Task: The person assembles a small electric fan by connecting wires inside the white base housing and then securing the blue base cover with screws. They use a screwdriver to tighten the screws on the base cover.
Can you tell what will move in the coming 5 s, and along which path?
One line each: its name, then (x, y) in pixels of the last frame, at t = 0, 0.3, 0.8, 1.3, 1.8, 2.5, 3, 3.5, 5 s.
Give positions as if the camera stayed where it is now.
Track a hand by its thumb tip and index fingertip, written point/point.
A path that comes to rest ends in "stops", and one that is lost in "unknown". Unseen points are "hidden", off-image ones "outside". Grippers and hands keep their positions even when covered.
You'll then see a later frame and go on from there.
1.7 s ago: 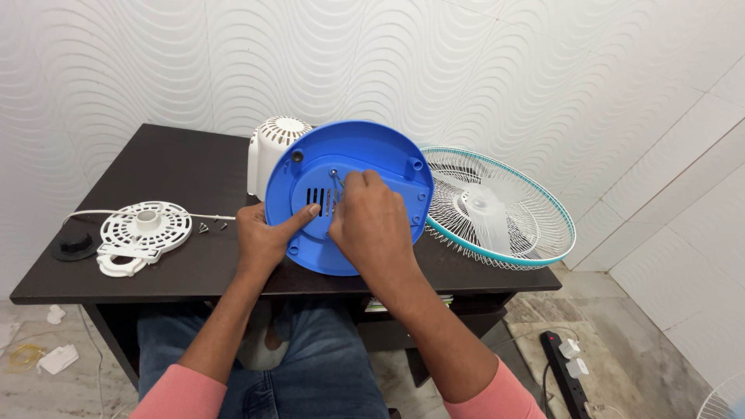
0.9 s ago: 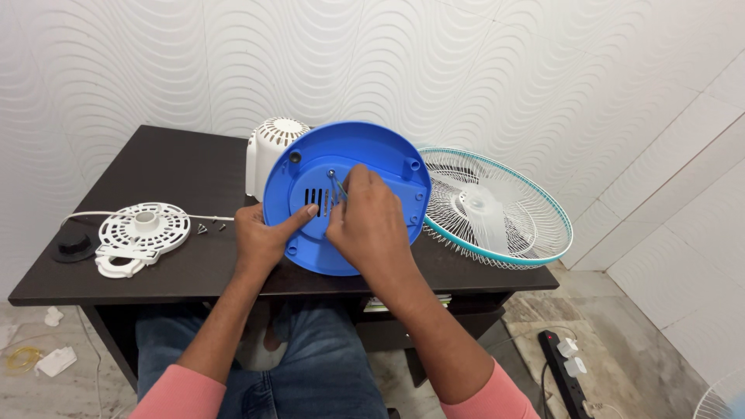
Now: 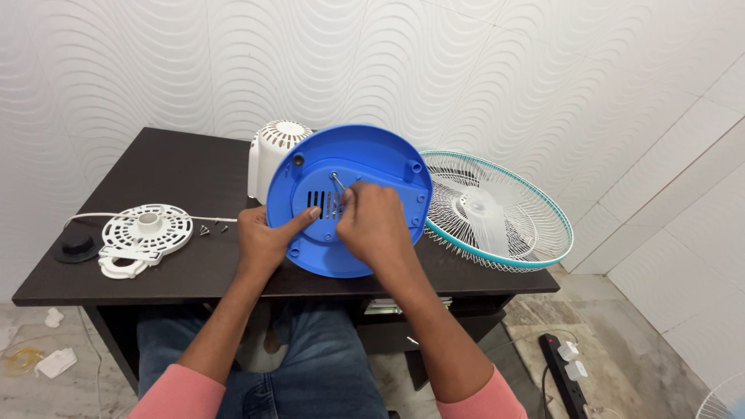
green-handled screwdriver: (345, 193) (349, 194) (345, 192) (341, 191) (357, 203) (347, 196) (340, 188) (352, 202) (345, 190)
right hand: (346, 191)/(346, 200) (349, 193)/(351, 194) (346, 205)/(347, 187) (344, 189)/(345, 202) (348, 205)/(351, 195) (347, 202)/(349, 187) (338, 204)/(345, 214) (348, 204)/(362, 195) (344, 205)/(351, 206)

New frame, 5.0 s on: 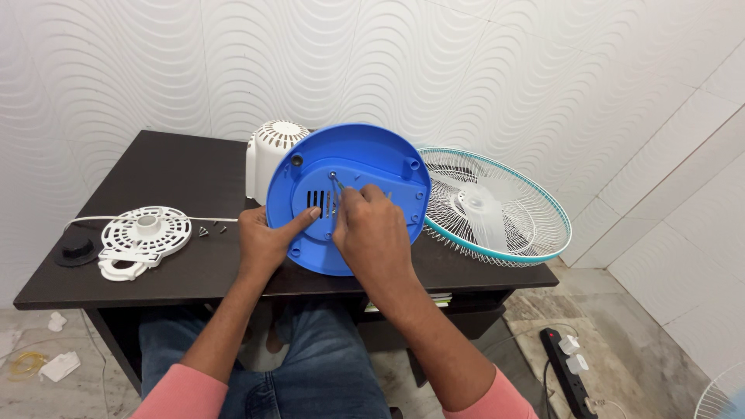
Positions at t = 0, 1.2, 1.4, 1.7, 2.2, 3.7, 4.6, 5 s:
green-handled screwdriver: (341, 189) (353, 198) (352, 198) (349, 194) (341, 188) (337, 186) (344, 194) (341, 192)

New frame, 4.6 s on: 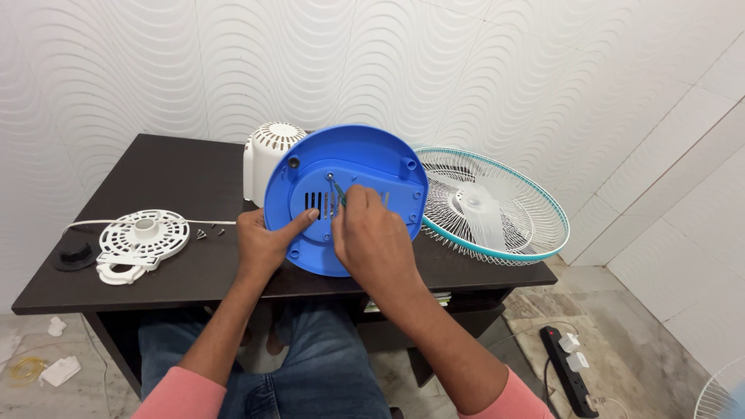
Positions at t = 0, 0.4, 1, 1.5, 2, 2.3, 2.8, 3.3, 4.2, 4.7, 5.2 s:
right hand: (337, 211)/(352, 205) (330, 214)/(345, 216) (342, 200)/(353, 209) (335, 215)/(345, 208) (343, 193)/(354, 211) (347, 200)/(351, 197) (342, 200)/(348, 199) (338, 199)/(351, 210) (346, 203)/(358, 201) (324, 209)/(340, 219) (352, 187)/(349, 212)

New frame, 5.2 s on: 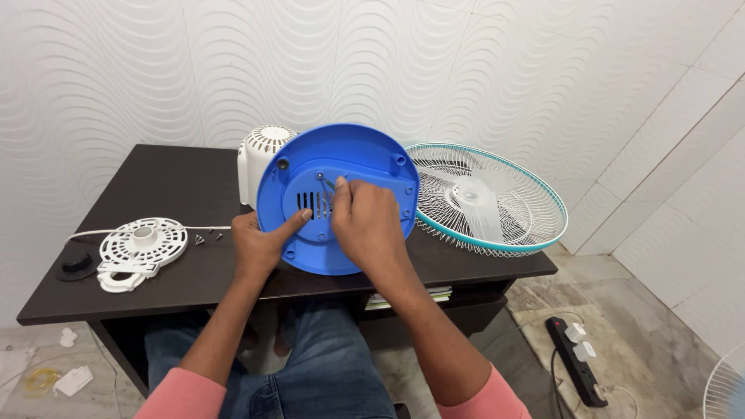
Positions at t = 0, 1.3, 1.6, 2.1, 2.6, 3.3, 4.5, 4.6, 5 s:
green-handled screwdriver: (332, 187) (337, 189) (356, 199) (404, 208) (420, 209) (409, 218) (358, 206) stops
right hand: (338, 181)/(338, 206) (342, 196)/(350, 206) (367, 204)/(367, 213) (366, 212)/(398, 210) (369, 211)/(414, 202) (401, 219)/(399, 218) (349, 198)/(353, 206) stops

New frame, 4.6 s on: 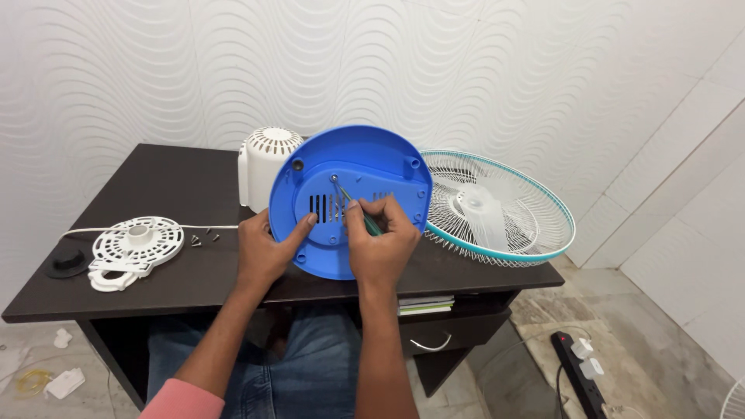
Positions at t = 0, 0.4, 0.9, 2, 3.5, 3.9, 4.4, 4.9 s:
blue fan base with vented cover: (350, 203) (349, 203) (350, 204) (355, 210) (380, 196) (383, 198) stops
green-handled screwdriver: (360, 211) (358, 213) (358, 215) (357, 207) (386, 203) stops
small silver screw: (333, 177) (332, 179) (333, 181) (338, 184) (367, 178) stops
left hand: (312, 218)/(301, 211) (311, 218)/(301, 211) (312, 221)/(302, 212) (332, 198)/(318, 188) (359, 190)/(343, 182) (363, 190)/(345, 183) stops
right hand: (353, 200)/(356, 211) (351, 203)/(356, 211) (353, 203)/(357, 212) (350, 204)/(356, 199) (381, 198)/(379, 205) (385, 199)/(382, 201) (382, 202)/(388, 202) (389, 196)/(379, 201)

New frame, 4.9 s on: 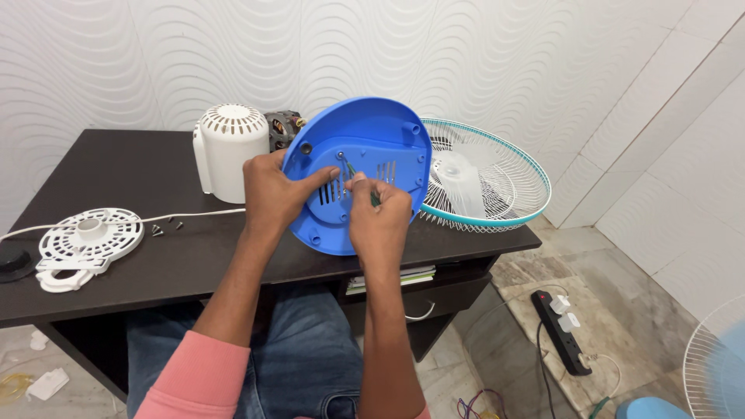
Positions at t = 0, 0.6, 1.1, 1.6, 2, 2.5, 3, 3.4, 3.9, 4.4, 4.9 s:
right hand: (359, 173)/(351, 179) (356, 183)/(363, 174) (352, 183)/(355, 197) (358, 177)/(335, 186) (347, 184)/(359, 181) (347, 174)/(349, 178) (352, 179)/(358, 176) (352, 176)/(356, 175) (350, 178)/(352, 176) (348, 180)/(351, 181) (349, 185)/(357, 180)

